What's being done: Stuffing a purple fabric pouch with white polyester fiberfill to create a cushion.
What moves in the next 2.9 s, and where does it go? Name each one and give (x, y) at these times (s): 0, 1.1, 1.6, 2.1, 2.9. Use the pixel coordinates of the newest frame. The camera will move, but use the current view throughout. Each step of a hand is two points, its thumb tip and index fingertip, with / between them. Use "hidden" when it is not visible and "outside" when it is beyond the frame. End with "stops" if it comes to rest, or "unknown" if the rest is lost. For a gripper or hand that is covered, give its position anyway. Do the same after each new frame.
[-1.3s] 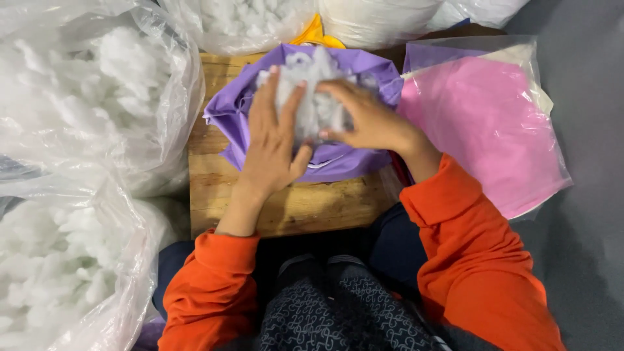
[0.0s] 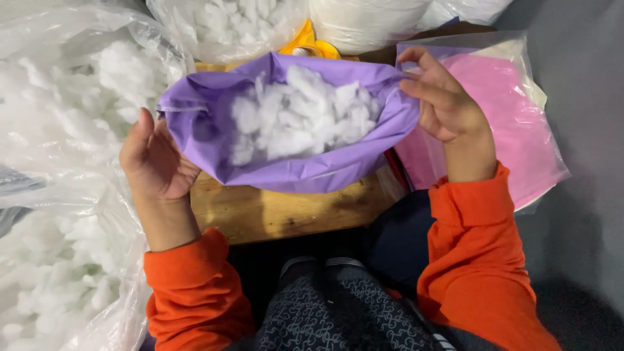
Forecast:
purple fabric pouch: (291, 125) (287, 143) (269, 126) (275, 111) (284, 130)
clump of white fiberfill: (300, 117) (306, 139) (284, 122) (273, 96) (283, 136)
left hand: (153, 117)/(192, 105) (182, 127)/(164, 59) (164, 141)/(165, 114) (208, 150)/(182, 86) (227, 172)/(216, 133)
right hand: (400, 89)/(401, 64) (414, 125)/(392, 118) (370, 83)/(368, 62) (277, 137)/(271, 104) (319, 178)/(287, 156)

